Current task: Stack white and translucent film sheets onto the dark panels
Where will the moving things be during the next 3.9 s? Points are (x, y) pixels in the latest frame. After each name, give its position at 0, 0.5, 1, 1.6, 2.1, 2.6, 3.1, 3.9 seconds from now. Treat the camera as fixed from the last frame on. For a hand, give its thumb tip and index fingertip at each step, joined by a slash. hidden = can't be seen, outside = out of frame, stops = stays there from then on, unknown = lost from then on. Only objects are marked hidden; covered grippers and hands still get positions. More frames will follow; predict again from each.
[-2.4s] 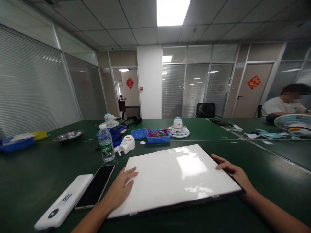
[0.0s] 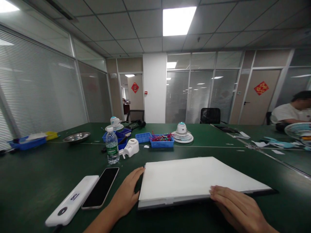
dark rectangular panel: (194, 202) (202, 186) (245, 179) (280, 173) (282, 172) (288, 163) (295, 166) (191, 193)
opaque white sheet: (192, 179) (205, 172) (269, 176) outside outside outside (277, 191) (252, 167)
glossy clear film sheet: (192, 178) (205, 171) hidden hidden hidden hidden hidden (256, 162)
left hand: (141, 189)/(145, 170) (139, 185)/(138, 171) (141, 183)/(139, 170) (141, 183)/(139, 170) (142, 183)/(139, 170) (142, 183)/(139, 170) (141, 183)/(139, 171) (139, 179)/(140, 172)
right hand: (221, 201)/(213, 196) (231, 189)/(222, 182) unknown

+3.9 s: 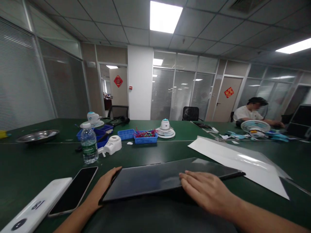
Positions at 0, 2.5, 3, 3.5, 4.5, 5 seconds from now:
dark rectangular panel: (168, 178) (162, 204) stops
frosted translucent film sheet: hidden hidden (215, 160) (198, 166) (159, 180) (159, 179)

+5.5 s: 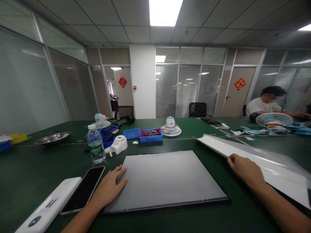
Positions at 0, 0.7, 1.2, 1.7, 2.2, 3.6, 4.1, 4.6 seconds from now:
opaque white sheet: (255, 165) (198, 168) (194, 171) (240, 165) (248, 181) (165, 179) (161, 180) (161, 180)
glossy clear film sheet: (260, 157) (223, 157) (208, 155) (230, 150) (230, 150) (230, 150) (241, 158) (256, 164)
right hand: (228, 158)/(231, 160) (200, 181)/(189, 180) (193, 193)/(180, 187) (223, 169)/(216, 168) (215, 176)/(206, 172) (206, 166)/(203, 155) (220, 160)/(225, 155) (225, 160)/(230, 163)

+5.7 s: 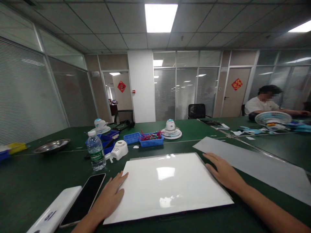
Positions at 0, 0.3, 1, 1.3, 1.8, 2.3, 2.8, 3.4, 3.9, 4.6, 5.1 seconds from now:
dark rectangular panel: (170, 214) (170, 214) (170, 214) (170, 214) (170, 214) (170, 214) (176, 202) (176, 185) (176, 186) (180, 181) hidden
opaque white sheet: (165, 184) (165, 184) (165, 184) (165, 184) (165, 184) (165, 184) (167, 178) (169, 172) (170, 173) (177, 167) hidden
glossy clear film sheet: (166, 183) (158, 189) (158, 189) hidden hidden hidden hidden hidden hidden hidden hidden
frosted translucent film sheet: (253, 165) (252, 166) (199, 180) (173, 185) (167, 183) (166, 181) (168, 176) (170, 170) (171, 170) (177, 166) hidden
left hand: (123, 189)/(127, 174) (126, 187)/(129, 177) (119, 191)/(125, 178) (127, 187)/(126, 176) (122, 184)/(124, 174) (123, 186)/(125, 175) (122, 183)/(124, 174) (120, 189)/(126, 174) (122, 189)/(128, 175) (122, 187)/(126, 171) (112, 195)/(123, 175)
right hand: (209, 167)/(206, 157) (225, 164)/(227, 162) (194, 191)/(185, 187) (189, 218)/(175, 204) (207, 170)/(207, 164) (212, 167)/(204, 161) (211, 169)/(208, 165) (219, 162)/(212, 162) (201, 186)/(194, 178) (209, 176)/(202, 171) unknown

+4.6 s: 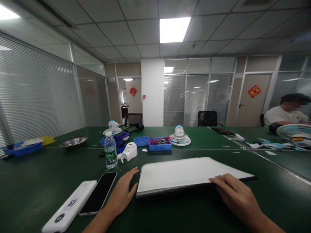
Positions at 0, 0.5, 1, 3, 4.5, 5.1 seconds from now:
dark rectangular panel: (190, 188) hidden hidden (183, 194) (173, 214) (173, 214)
opaque white sheet: (187, 173) hidden hidden (245, 164) stops
frosted translucent film sheet: (187, 172) hidden hidden (258, 167) (246, 167) (205, 180)
left hand: (135, 186)/(138, 171) (126, 192)/(135, 175) (128, 191)/(135, 175) (130, 176)/(133, 173) (135, 183)/(138, 178) (134, 180)/(137, 176)

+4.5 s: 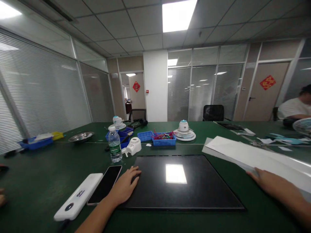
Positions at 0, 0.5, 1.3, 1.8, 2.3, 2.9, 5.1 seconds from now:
opaque white sheet: (260, 159) (260, 159) (260, 159) (260, 159) (260, 159) (260, 159) (251, 171)
glossy clear film sheet: hidden (265, 160) (265, 160) (262, 161) (232, 168) (187, 180) (176, 183)
frosted translucent film sheet: (260, 164) (214, 178) (173, 183) stops
left hand: (139, 178)/(142, 173) (137, 175)/(141, 170) (133, 182)/(138, 166) (135, 180)/(137, 167) (135, 181)/(138, 168) (136, 178)/(139, 169) (137, 181)/(141, 171)
right hand: (253, 172)/(258, 176) (211, 196)/(205, 194) (242, 173)/(239, 162) (254, 172)/(261, 170) unknown

